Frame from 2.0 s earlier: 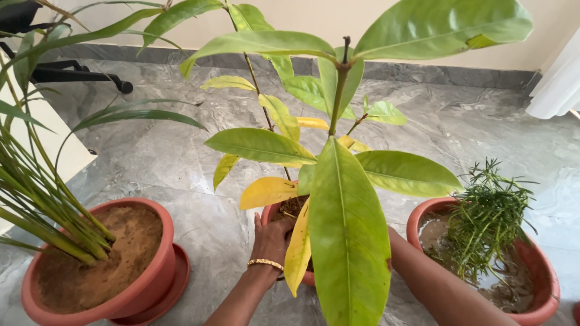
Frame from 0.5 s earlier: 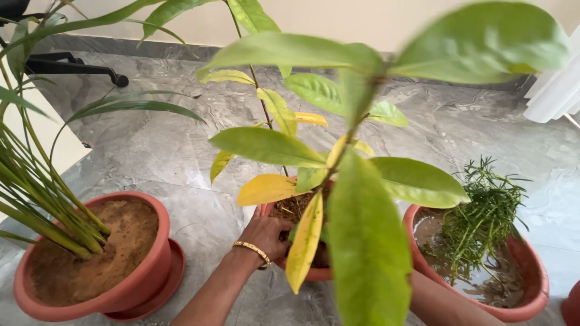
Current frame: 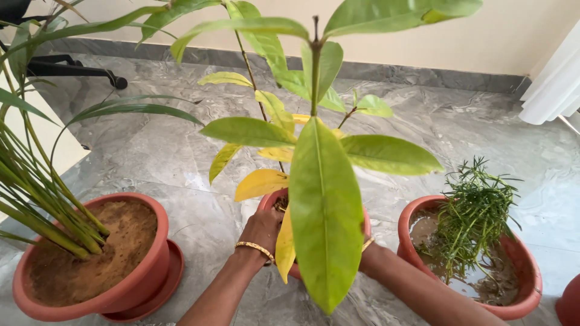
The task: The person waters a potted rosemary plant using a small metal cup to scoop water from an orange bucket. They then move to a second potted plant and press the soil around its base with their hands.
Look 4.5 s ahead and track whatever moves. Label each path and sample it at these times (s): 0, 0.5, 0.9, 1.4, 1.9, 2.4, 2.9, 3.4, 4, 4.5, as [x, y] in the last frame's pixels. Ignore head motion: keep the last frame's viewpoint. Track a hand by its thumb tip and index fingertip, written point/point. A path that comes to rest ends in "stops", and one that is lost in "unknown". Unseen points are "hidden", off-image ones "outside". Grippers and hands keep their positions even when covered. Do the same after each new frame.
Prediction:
left hand: [286, 226]/[289, 223] [293, 245]/[294, 227] [290, 228]/[293, 210] [297, 239]/[298, 223] [302, 238]/[303, 220] [295, 236]/[302, 210] [295, 233]/[300, 205] [295, 228]/[298, 203] [292, 233]/[301, 201] [296, 234]/[304, 208]

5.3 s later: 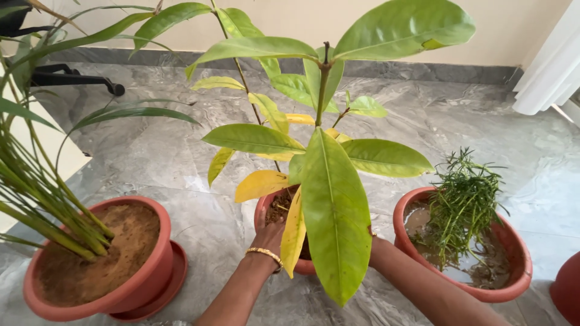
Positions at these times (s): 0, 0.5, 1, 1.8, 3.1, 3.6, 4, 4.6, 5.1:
left hand: [296, 227]/[300, 202] [301, 229]/[303, 205] [309, 246]/[304, 225] [312, 249]/[299, 219] [296, 223]/[298, 200] [291, 223]/[297, 207] [293, 226]/[297, 212] [295, 227]/[296, 222] [301, 222]/[307, 194]

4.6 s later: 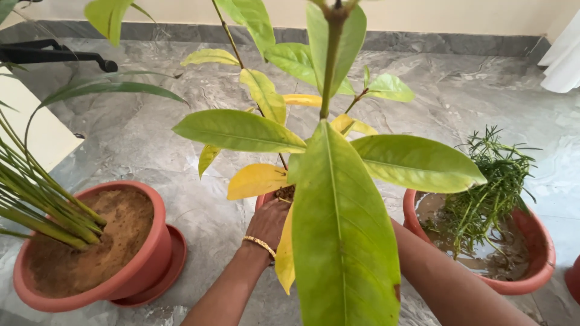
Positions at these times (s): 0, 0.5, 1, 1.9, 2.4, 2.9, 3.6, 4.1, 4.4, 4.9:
left hand: [297, 219]/[297, 214] [303, 216]/[309, 186] [305, 222]/[306, 187] [306, 228]/[308, 210] [299, 234]/[297, 230] [298, 235]/[289, 230] [279, 213]/[290, 205] [267, 216]/[279, 194] [285, 223]/[285, 209] [292, 225]/[292, 203]
right hand: [320, 202]/[316, 193] [332, 228]/[323, 216] [323, 205]/[317, 196] [333, 213]/[323, 200] [325, 244]/[315, 228] [340, 213]/[330, 199] [321, 233]/[312, 216] [326, 230]/[318, 212] [323, 237]/[313, 219] [327, 221]/[317, 205]

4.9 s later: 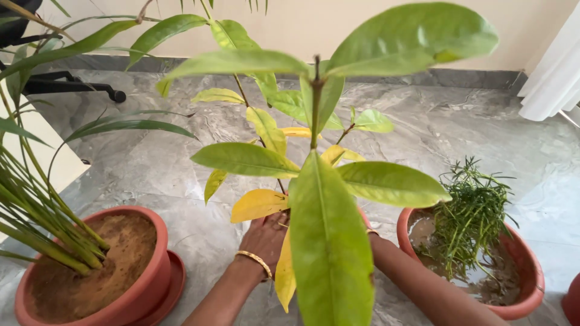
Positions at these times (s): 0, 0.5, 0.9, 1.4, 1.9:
left hand: [290, 244]/[290, 222] [277, 229]/[282, 199] [289, 250]/[287, 219] [290, 238]/[288, 208] [299, 256]/[302, 232]
right hand: [324, 240]/[314, 225] [312, 221]/[303, 210] [315, 221]/[306, 210] [323, 224]/[314, 212] [333, 241]/[322, 223]

